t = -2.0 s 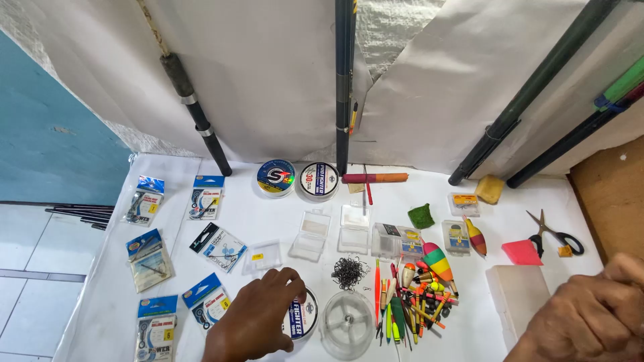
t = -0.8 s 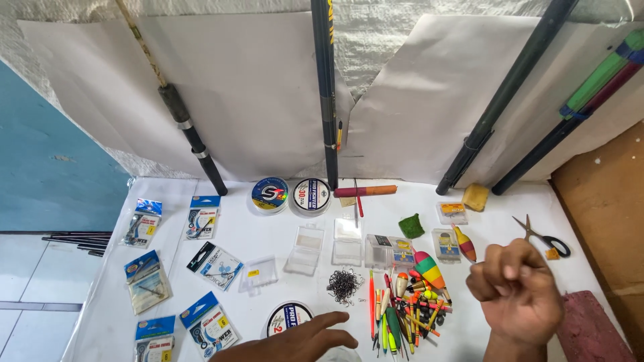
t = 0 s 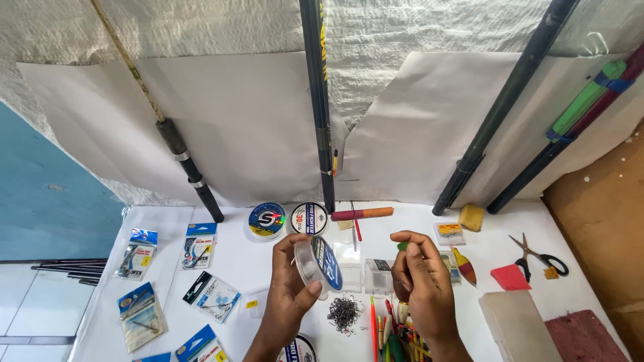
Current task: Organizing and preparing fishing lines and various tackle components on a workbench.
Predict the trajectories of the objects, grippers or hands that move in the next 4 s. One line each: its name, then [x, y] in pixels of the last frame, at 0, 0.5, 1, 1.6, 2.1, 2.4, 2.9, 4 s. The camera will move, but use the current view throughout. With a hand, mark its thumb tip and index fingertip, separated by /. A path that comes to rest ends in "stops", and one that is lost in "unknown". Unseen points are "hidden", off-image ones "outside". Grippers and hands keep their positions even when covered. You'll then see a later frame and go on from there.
clear fishing line spool with blue Discovery label: [318, 264] [337, 274] [351, 279] [345, 277] [345, 279] [344, 283] [334, 275] [331, 271]
left hand: [323, 286]/[306, 233] [347, 290]/[330, 248] [351, 292]/[345, 255] [338, 281]/[337, 249] [336, 278]/[338, 251] [341, 287]/[339, 256] [331, 280]/[327, 250] [327, 280]/[320, 245]
right hand: [415, 245]/[391, 237] [414, 246]/[393, 245] [388, 275]/[382, 264] [375, 288]/[371, 278] [372, 286]/[369, 278] [366, 289]/[363, 279] [353, 293]/[355, 279] [342, 294]/[348, 289]

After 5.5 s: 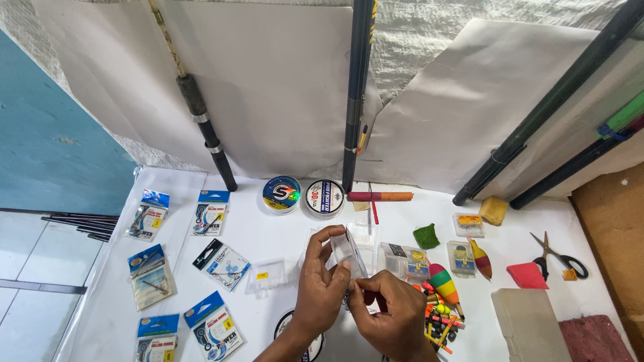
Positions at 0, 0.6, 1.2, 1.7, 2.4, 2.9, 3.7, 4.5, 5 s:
clear fishing line spool with blue Discovery label: [348, 255] [343, 252] [348, 254] [347, 255] [337, 249] [342, 285] [345, 260] [331, 250] [292, 245]
left hand: [345, 270]/[342, 231] [339, 261]/[337, 227] [345, 270]/[341, 227] [348, 267]/[342, 230] [333, 262]/[325, 219] [327, 295]/[355, 244] [348, 278]/[350, 229] [322, 252]/[324, 214] [274, 250]/[279, 205]
right hand: [351, 287]/[359, 290] [349, 287]/[355, 289] [353, 284]/[362, 286] [352, 290]/[360, 290] [346, 292]/[350, 289] [388, 264]/[381, 267] [360, 304]/[357, 306] [342, 303]/[341, 305] outside/[290, 311]

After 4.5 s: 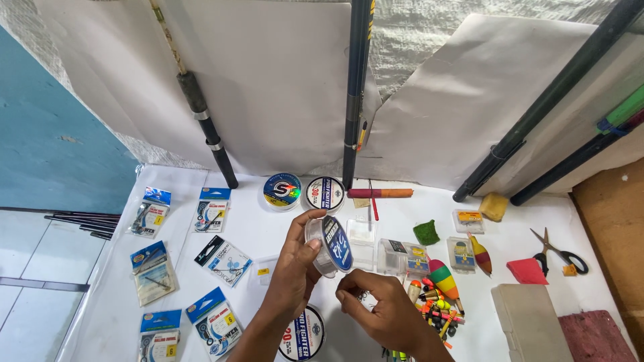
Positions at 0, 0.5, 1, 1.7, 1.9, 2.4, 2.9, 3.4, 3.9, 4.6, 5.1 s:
clear fishing line spool with blue Discovery label: [330, 245] [292, 240] [301, 241] [312, 231] [303, 223] [289, 223] [370, 308] [354, 279] [341, 256] [325, 250] [335, 252]
fishing line spool with white Pro Fighter 20 label: [299, 333] [295, 331] [329, 345] [355, 354] stops
left hand: [322, 247]/[323, 210] [274, 245]/[278, 201] [287, 249]/[292, 204] [296, 231]/[297, 197] [284, 223]/[287, 198] [253, 225]/[281, 201] [350, 327]/[382, 272] [363, 302]/[374, 253] [345, 266]/[346, 228] [320, 243]/[325, 218] [321, 251]/[330, 208]
right hand: [341, 298]/[341, 300] outside/[290, 306] outside/[320, 310] [412, 295]/[398, 311] [421, 309]/[407, 326] [432, 276]/[425, 290] [459, 236]/[444, 237] [399, 288]/[383, 292] [374, 317]/[360, 317] [350, 320]/[336, 314] [360, 285]/[350, 286]

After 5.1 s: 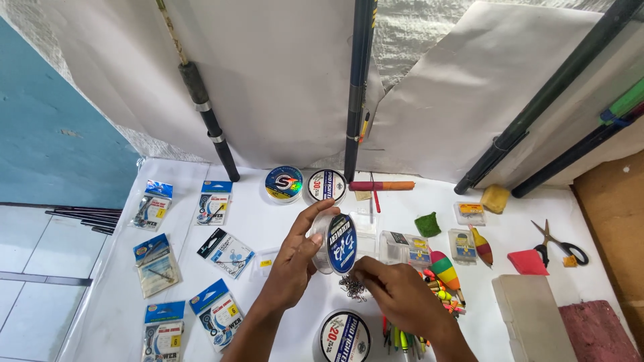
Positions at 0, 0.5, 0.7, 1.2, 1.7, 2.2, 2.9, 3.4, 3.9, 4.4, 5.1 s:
clear fishing line spool with blue Discovery label: [335, 243] [355, 285] [352, 286] [343, 264] [337, 252] [327, 248] [330, 245] [325, 249] [349, 284] [348, 271] [338, 266]
left hand: [322, 242]/[330, 200] [346, 299]/[369, 254] [350, 305]/[371, 264] [351, 283]/[358, 241] [342, 262]/[345, 221] [327, 248]/[330, 220] [324, 240]/[328, 216] [310, 234]/[316, 205] [346, 294]/[365, 265] [352, 286]/[369, 246] [342, 276]/[350, 243]
right hand: [361, 276]/[350, 277] [384, 246]/[374, 261] [385, 251]/[375, 258] [369, 273]/[363, 276] [364, 288]/[356, 290] [342, 297]/[333, 291] [346, 288]/[339, 273] [350, 268]/[347, 271] [392, 243]/[381, 253] [380, 268]/[370, 268] [365, 298]/[357, 297]

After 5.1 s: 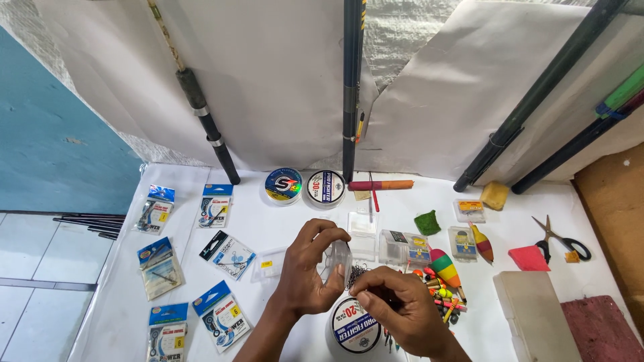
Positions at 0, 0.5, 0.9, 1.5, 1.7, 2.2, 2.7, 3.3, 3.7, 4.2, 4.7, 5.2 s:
clear fishing line spool with blue Discovery label: [336, 264] [334, 263] [329, 257] [328, 248] [335, 253] [357, 268] [352, 305] [341, 240] [336, 232] [324, 247] [350, 300] [348, 255]
left hand: [340, 275]/[347, 242] [331, 261]/[342, 238] [325, 258]/[336, 232] [302, 228]/[322, 206] [305, 227]/[337, 216] [341, 287]/[365, 231] [332, 331]/[365, 267] [349, 270]/[335, 214] [337, 261]/[322, 205] [298, 259]/[315, 207] [328, 318]/[364, 276] [348, 284]/[350, 226]
right hand: [362, 297]/[355, 295] [355, 303]/[346, 301] [339, 315]/[333, 310] [345, 278]/[339, 279] [358, 263]/[354, 265] [377, 250]/[369, 253] [386, 252]/[381, 267] [364, 291]/[360, 300] [355, 305]/[354, 311] [372, 271]/[370, 276] [418, 243]/[407, 252] [382, 283]/[375, 285]

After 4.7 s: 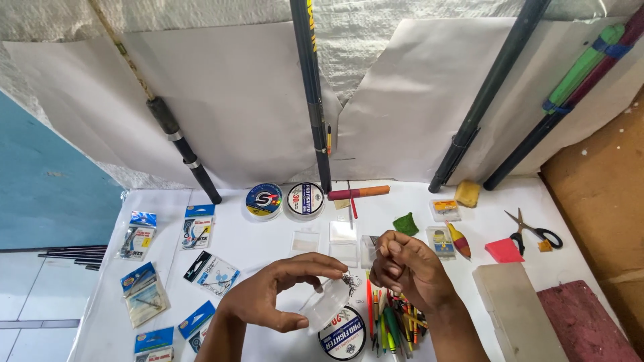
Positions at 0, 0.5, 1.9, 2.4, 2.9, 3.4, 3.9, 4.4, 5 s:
clear fishing line spool with blue Discovery label: [327, 305] [326, 261] [277, 300] [285, 335] [281, 324] [288, 288] [299, 276] [289, 237] [278, 228]
left hand: [306, 324]/[341, 280] [327, 290]/[327, 233] [241, 291]/[292, 247] [249, 343]/[308, 300] [250, 347]/[300, 297] [286, 309]/[306, 266] [304, 290]/[311, 250] [283, 257]/[279, 208] [262, 242]/[259, 199]
right hand: [393, 243]/[384, 253] [361, 285]/[354, 288] [404, 229]/[399, 239] [423, 213]/[414, 209] [427, 212]/[418, 207] [417, 227]/[403, 225] [371, 342]/[350, 334] outside/[302, 361] [333, 334]/[313, 336]

